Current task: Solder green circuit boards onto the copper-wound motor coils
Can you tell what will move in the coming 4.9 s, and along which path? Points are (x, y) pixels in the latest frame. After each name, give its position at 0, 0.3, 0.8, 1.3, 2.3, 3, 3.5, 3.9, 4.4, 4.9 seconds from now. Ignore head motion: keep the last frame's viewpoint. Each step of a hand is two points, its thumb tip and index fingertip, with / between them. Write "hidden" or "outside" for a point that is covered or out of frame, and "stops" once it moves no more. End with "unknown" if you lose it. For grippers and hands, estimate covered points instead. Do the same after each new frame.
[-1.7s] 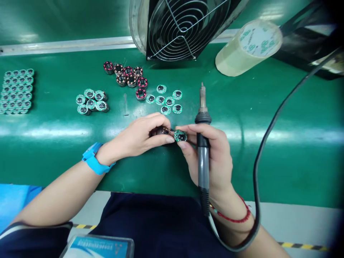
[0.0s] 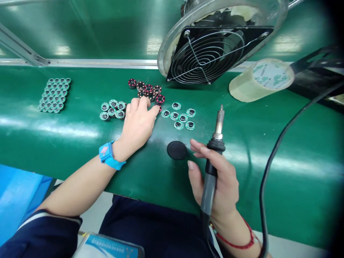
soldering iron: (212, 168) (210, 164) (208, 167) (203, 166) (199, 156) (214, 167) (228, 160) (198, 155) (206, 154) (197, 157)
round green circuit board: (142, 121) (131, 113) stops
copper-wound motor coil: (141, 124) (132, 116) stops
pink copper-wound motor coil: (159, 109) (180, 141) (190, 155) (184, 155) (181, 148) (183, 154) (181, 149) (169, 145) stops
round green circuit board: (166, 114) (166, 114) (166, 114) (166, 114) (166, 114) (185, 142) (201, 151) (180, 148) (183, 148) (182, 145)
left hand: (153, 115)/(157, 113) (174, 141)/(177, 141) (186, 154)/(173, 158) (176, 148)/(177, 153) (159, 124)/(160, 120) (186, 143)/(190, 130) (176, 156)/(183, 146) (167, 147)/(174, 142) (175, 147)/(177, 150) (174, 146)/(176, 149)
right hand: (188, 164)/(198, 147) (184, 161)/(197, 144) (184, 161)/(191, 145) (182, 162)/(187, 146) (183, 155)/(182, 139) (191, 159)/(193, 142) (196, 156)/(215, 134) (182, 155)/(184, 134) (184, 156)/(190, 133) (184, 150)/(182, 137)

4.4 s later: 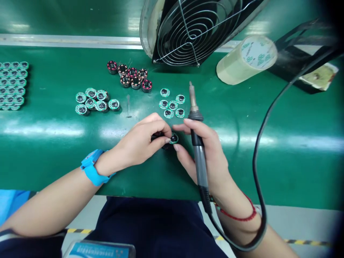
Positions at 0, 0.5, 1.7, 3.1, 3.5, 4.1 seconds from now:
soldering iron: (198, 142) (189, 146) hidden (242, 185) (195, 149) (188, 150)
right hand: (175, 146)/(182, 121) (175, 140)/(173, 126) unknown

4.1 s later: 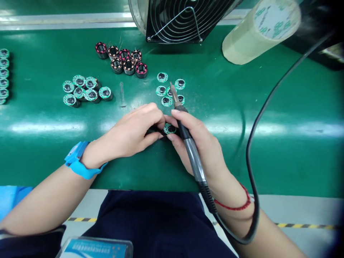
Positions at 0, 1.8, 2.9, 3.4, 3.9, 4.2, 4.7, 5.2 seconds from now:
soldering iron: (187, 140) hidden hidden hidden hidden (185, 139) (187, 136) (194, 146)
left hand: (156, 131)/(159, 131) (156, 126)/(157, 131) (157, 126)/(158, 132) (158, 126)/(158, 132) (157, 127)/(157, 132) (157, 126)/(156, 132) (158, 130)/(160, 131) (164, 128)/(165, 132)

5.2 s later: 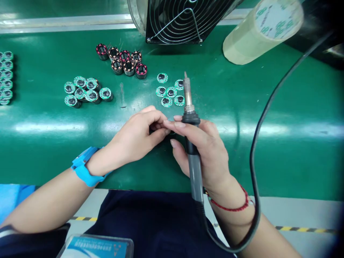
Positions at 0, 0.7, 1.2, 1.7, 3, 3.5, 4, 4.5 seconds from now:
soldering iron: (193, 147) (246, 148) (245, 147) (243, 147) (221, 143) (197, 149) (200, 146) (216, 147)
pink copper-wound motor coil: (154, 128) (151, 126) (152, 127) (152, 127) (162, 126) (169, 136) (138, 117) (130, 106)
round green circuit board: (170, 129) (170, 129) (171, 128) (171, 129) (188, 131) (175, 135) (139, 114) (129, 102)
left hand: (163, 129)/(164, 133) (155, 127)/(159, 133) (155, 127)/(158, 133) (155, 128)/(159, 133) (178, 138)/(172, 129) (171, 127)/(183, 127) (140, 121)/(144, 114) (82, 106)/(69, 82)
right hand: (175, 141)/(172, 123) (219, 152)/(224, 118) unknown

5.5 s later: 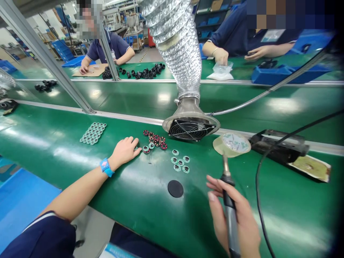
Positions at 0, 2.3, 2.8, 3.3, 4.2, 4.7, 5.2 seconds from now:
soldering iron: (230, 204) hidden hidden (238, 171) (240, 175) (241, 173) (243, 170)
bunch of coils topped with green boards: hidden (134, 105) (130, 104) (126, 103) (106, 103) stops
left hand: (140, 148)/(136, 143) (136, 111)/(134, 109) (132, 109)/(129, 106) (129, 109)/(125, 106) (146, 150)/(142, 149) (126, 106)/(123, 103) (130, 113)/(129, 108)

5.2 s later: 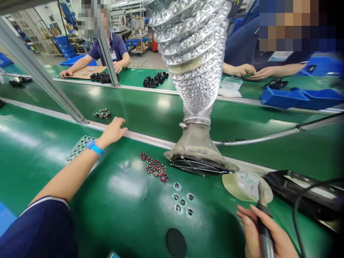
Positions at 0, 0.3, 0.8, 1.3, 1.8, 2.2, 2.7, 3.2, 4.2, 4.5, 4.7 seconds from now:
soldering iron: (266, 231) (260, 238) outside outside outside outside outside outside outside outside outside
pink copper-wound motor coil: (144, 156) (142, 158) (182, 239) outside outside outside outside (179, 248) (180, 247) (180, 247) (179, 243)
round green circuit board: (175, 197) (175, 197) (175, 197) (175, 197) (175, 197) (175, 197) (175, 197) (175, 197) (191, 256) (209, 257) (203, 257)
left hand: (127, 129)/(126, 122) (142, 162)/(147, 156) (191, 243)/(181, 237) outside outside outside (161, 225)/(155, 230) (166, 205)/(167, 204) outside/(192, 242) (178, 256)/(184, 242) (180, 249)/(177, 241)
right hand: (239, 215)/(246, 206) (242, 217)/(243, 203) outside/(192, 249) outside outside outside outside/(202, 255) (189, 257)/(191, 238) outside outside/(226, 256) outside/(217, 252)

